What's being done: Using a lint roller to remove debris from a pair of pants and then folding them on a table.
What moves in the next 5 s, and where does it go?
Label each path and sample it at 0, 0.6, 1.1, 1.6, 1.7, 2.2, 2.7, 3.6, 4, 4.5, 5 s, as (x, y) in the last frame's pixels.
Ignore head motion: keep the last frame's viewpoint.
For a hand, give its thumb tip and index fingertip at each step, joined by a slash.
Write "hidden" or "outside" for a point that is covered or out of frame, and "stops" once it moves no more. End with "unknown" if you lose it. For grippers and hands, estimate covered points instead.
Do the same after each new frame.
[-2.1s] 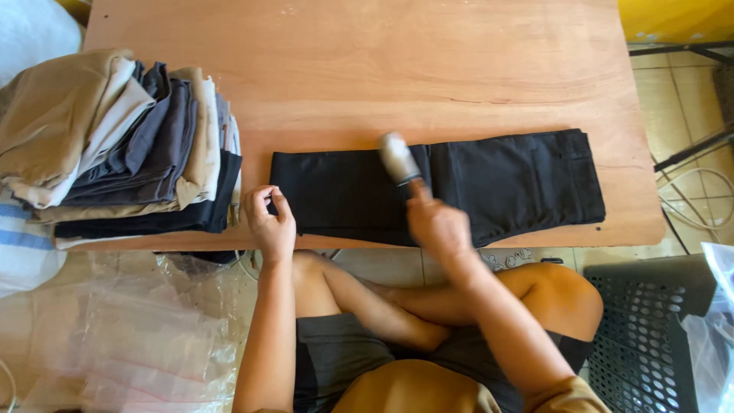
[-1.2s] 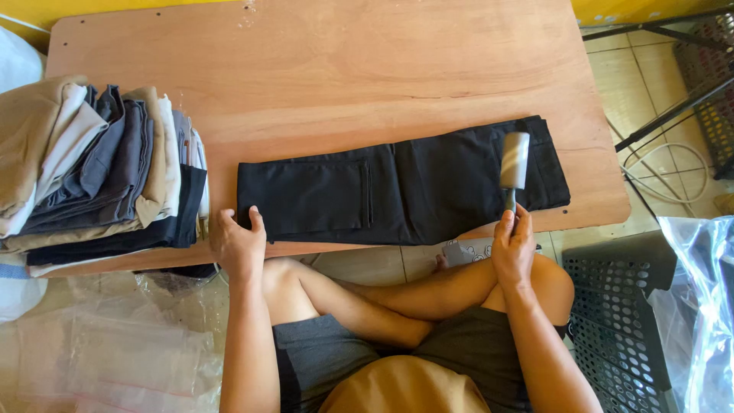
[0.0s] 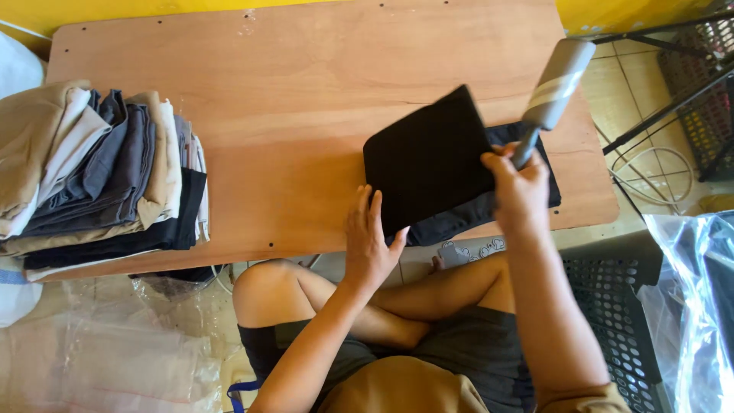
black pants: (450, 172) (468, 184) (468, 187) (465, 187) (457, 184) (452, 182) (452, 182) (457, 191) (455, 139) (415, 174) (415, 170)
lint roller: (547, 107) (592, 137) (576, 153) (577, 149) (563, 149) (412, 198) (475, 185) (551, 148) (583, 122) (556, 160) (520, 157)
left hand: (406, 226)/(385, 192) (411, 242)/(415, 207) (430, 235)/(404, 208) (389, 215)/(392, 211) (374, 209)/(373, 206) (392, 229)/(378, 216) (393, 232)/(379, 220) (392, 190)/(375, 183) (367, 158)/(359, 155) (324, 212)/(321, 208) (357, 209)/(343, 217)
right hand: (485, 155)/(503, 157) (544, 174)/(557, 173) (541, 182)/(557, 193) (540, 181)/(551, 189) (530, 185)/(545, 193) (435, 217)/(443, 216) (496, 215)/(500, 212) (521, 183)/(535, 186) (535, 170)/(553, 163) (523, 184)/(529, 197) (488, 191)/(503, 197)

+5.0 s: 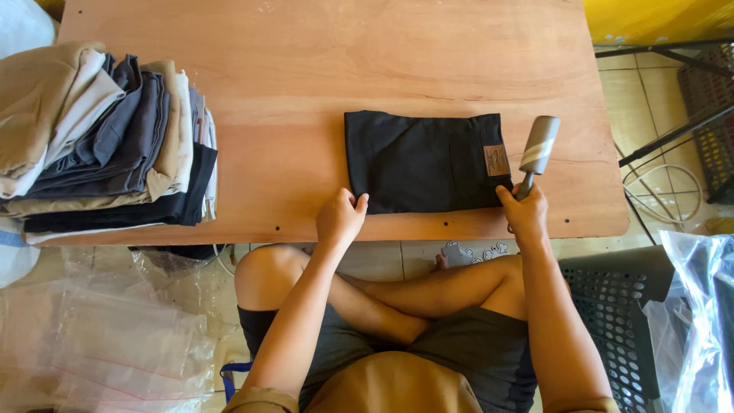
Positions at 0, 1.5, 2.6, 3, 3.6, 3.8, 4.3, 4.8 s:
black pants: (428, 163) (415, 177) (415, 177) (415, 177) (415, 177) (415, 177) (415, 177) (407, 173)
lint roller: (536, 158) (368, 200) (382, 204) (406, 222) (528, 189) (533, 182) (534, 175) (506, 150)
left hand: (366, 199)/(351, 206) (359, 221)/(349, 225) (359, 220)/(349, 226) (354, 219)/(347, 224) (381, 225)/(377, 222) (419, 235)/(413, 223) (467, 238)/(458, 204) (377, 174)/(371, 166)
right hand: (500, 191)/(514, 198) (396, 211)/(387, 197) (410, 228)/(404, 207) (431, 251)/(427, 229) (484, 212)/(497, 226) (487, 208)/(499, 219) (484, 203)/(496, 211) (486, 180)/(502, 193)

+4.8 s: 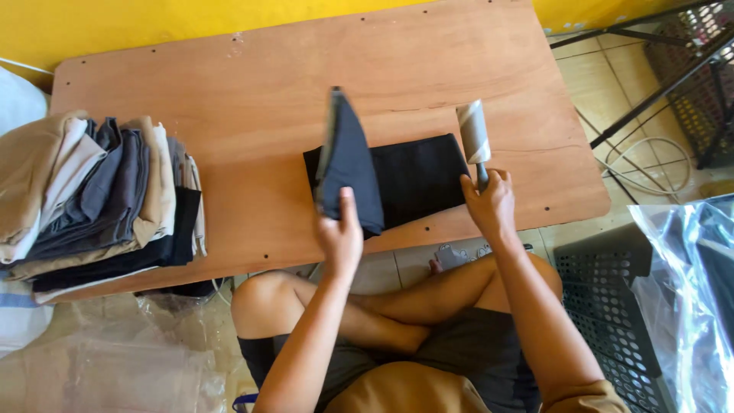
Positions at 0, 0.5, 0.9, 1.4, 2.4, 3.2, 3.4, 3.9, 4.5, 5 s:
black pants: (381, 181) (318, 183) (402, 188) (395, 185) stops
lint roller: (476, 146) (507, 126) (589, 151) (382, 211) (344, 179) (328, 187) (327, 211) (400, 163) (389, 199) (480, 181)
left hand: (349, 186)/(343, 179) (191, 184)/(173, 180) (260, 231)/(253, 222) (302, 220)/(287, 198) (256, 216)/(253, 208) (239, 210)/(243, 209) (240, 208)/(242, 209) (255, 206)/(257, 212) (264, 208)/(263, 212) (296, 212)/(288, 205)
right hand: (462, 177)/(479, 187) (480, 164)/(493, 173) (568, 184)/(579, 195) (405, 241)/(406, 229) (365, 207)/(359, 194) (354, 195)/(362, 190) (347, 199)/(362, 197) (410, 196)/(416, 196) (414, 227)/(421, 228) (477, 220)/(488, 203)

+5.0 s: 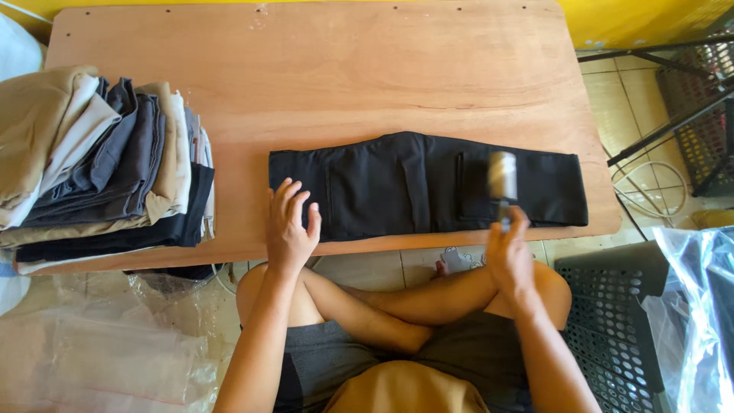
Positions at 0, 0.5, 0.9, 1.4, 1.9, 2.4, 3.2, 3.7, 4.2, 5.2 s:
lint roller: (502, 189) (504, 189) (507, 189) (557, 193) (431, 182) (411, 178) (334, 217) (331, 192) (392, 209) (376, 197)
left hand: (316, 204)/(309, 195) (360, 193)/(344, 167) (360, 193)/(346, 167) (359, 192)/(346, 168) (359, 192)/(346, 167) (359, 192)/(344, 165) (265, 219)/(255, 197) (260, 210)/(250, 193) (284, 210)/(274, 198) (313, 218)/(300, 209)
right hand: (495, 228)/(508, 212) (507, 230)/(510, 213) (524, 229)/(529, 217) (534, 223)/(541, 217) (449, 218)/(446, 201) (418, 216)/(421, 189) (369, 237)/(356, 216) (356, 225)/(344, 198) (415, 246)/(413, 221) (422, 165)/(457, 136)

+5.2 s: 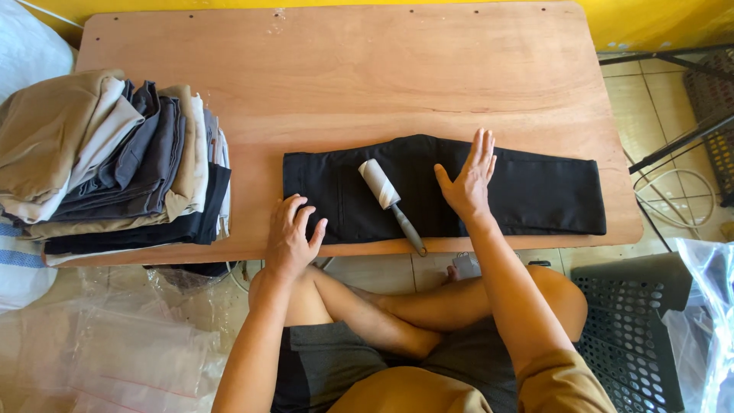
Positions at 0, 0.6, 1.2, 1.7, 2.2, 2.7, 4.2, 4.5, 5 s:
lint roller: (389, 200) (389, 200) (383, 198) (396, 200) (405, 201) stops
right hand: (435, 169)/(471, 140) (442, 158)/(459, 162) (393, 234)/(397, 209) (409, 216)/(421, 208) (441, 170)/(470, 148) (449, 162)/(466, 163) (437, 155)/(466, 131) (440, 158)/(463, 120) (450, 130)/(454, 137)

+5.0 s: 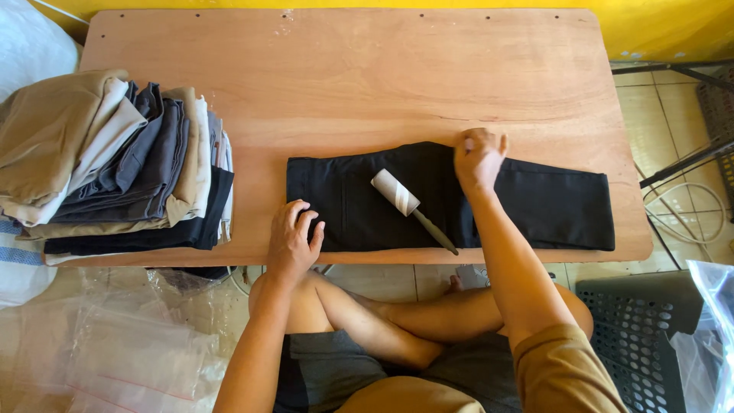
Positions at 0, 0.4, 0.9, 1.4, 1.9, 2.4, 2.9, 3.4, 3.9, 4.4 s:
lint roller: (411, 208) (411, 208) (460, 193) (458, 225) (481, 199) (398, 215) (325, 233) (378, 226) (459, 188) (461, 183)
left hand: (323, 223)/(316, 217) (322, 222)/(315, 217) (321, 222)/(314, 216) (321, 222)/(314, 216) (317, 221)/(311, 214) (302, 216)/(299, 213) (273, 214)/(277, 207) (303, 212)/(288, 207) (306, 205)/(287, 203) (306, 197)/(284, 202)
right hand: (458, 138)/(461, 145) (412, 220)/(420, 193) (463, 228)/(466, 211) (455, 267)/(462, 244) (479, 239)/(492, 239) (404, 260)/(411, 238) (352, 268)/(350, 240) (410, 256)/(411, 240) (461, 222)/(489, 220) (470, 220)/(490, 216)

